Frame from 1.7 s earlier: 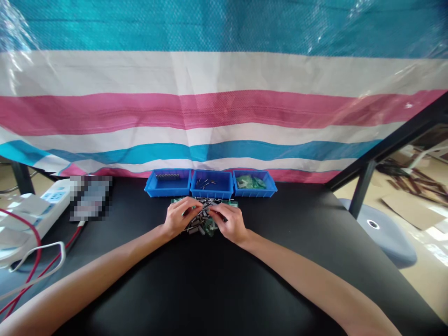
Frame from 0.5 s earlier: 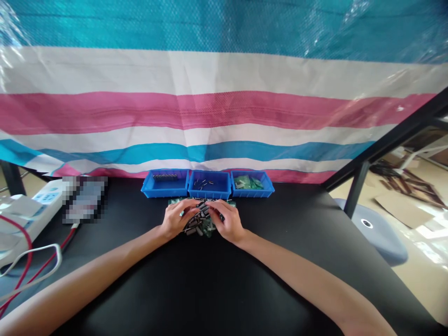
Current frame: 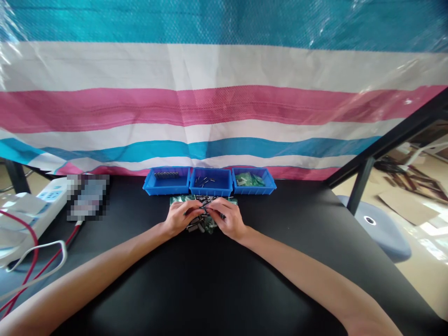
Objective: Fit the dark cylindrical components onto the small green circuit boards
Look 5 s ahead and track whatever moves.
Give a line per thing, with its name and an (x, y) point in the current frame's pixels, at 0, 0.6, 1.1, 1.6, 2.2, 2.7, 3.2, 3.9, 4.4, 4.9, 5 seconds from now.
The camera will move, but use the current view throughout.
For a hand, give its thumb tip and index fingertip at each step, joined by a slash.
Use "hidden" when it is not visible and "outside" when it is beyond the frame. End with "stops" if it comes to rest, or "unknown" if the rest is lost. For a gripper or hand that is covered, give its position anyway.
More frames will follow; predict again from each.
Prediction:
left hand: (202, 211)/(201, 205) (200, 209)/(201, 204) (200, 208)/(201, 204) (196, 206)/(195, 202) (195, 206)/(195, 202) (193, 208)/(195, 202) (194, 207)/(196, 205) (198, 207)/(199, 202) (199, 209)/(202, 205) (192, 204)/(199, 200) (196, 205)/(200, 200)
right hand: (210, 211)/(204, 210) (213, 208)/(209, 208) (214, 207)/(210, 206) (214, 206)/(211, 206) (216, 206)/(214, 209) (216, 207)/(212, 208) (215, 208)/(212, 207) (216, 206)/(212, 206) (210, 210)/(209, 213) stops

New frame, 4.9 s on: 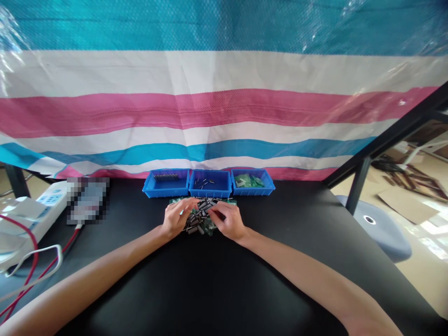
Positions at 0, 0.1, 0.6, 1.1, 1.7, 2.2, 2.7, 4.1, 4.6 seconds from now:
dark cylindrical component: (208, 210) (208, 210) (205, 209) (203, 214) (220, 187) hidden hidden hidden hidden
dark cylindrical component: hidden hidden hidden hidden hidden hidden (220, 209) (206, 206) (205, 209)
right hand: (210, 210)/(210, 216) (211, 210)/(210, 215) (209, 212)/(206, 210) (207, 216)/(205, 218) (218, 189)/(215, 185) (221, 212)/(220, 211) (220, 211)/(223, 212) (210, 208)/(210, 205) (207, 210)/(207, 207)

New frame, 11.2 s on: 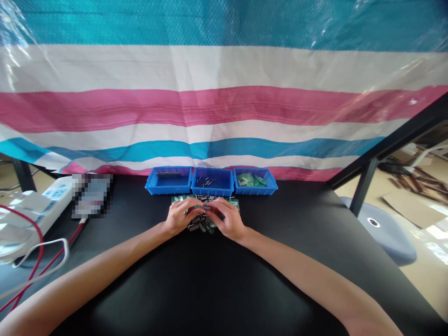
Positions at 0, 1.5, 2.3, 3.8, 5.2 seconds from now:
right hand: (208, 211)/(205, 207) (213, 207)/(209, 199) (214, 207)/(211, 199) (215, 205)/(210, 200) (213, 208)/(208, 204)

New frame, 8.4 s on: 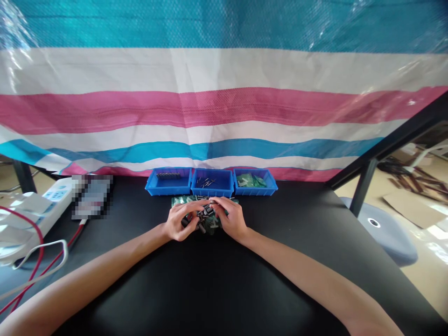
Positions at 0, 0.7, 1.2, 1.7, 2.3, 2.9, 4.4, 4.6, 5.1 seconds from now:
left hand: (196, 220)/(203, 210) (199, 214)/(205, 207) (198, 213)/(205, 208) (199, 216)/(205, 209) (199, 212)/(206, 206) stops
right hand: (215, 205)/(208, 200) (213, 206)/(209, 201) (215, 205)/(210, 199) (214, 206)/(209, 201) (214, 206)/(210, 202) (213, 206)/(211, 200) (213, 206)/(208, 204) (213, 206)/(208, 204) (207, 214)/(204, 208)

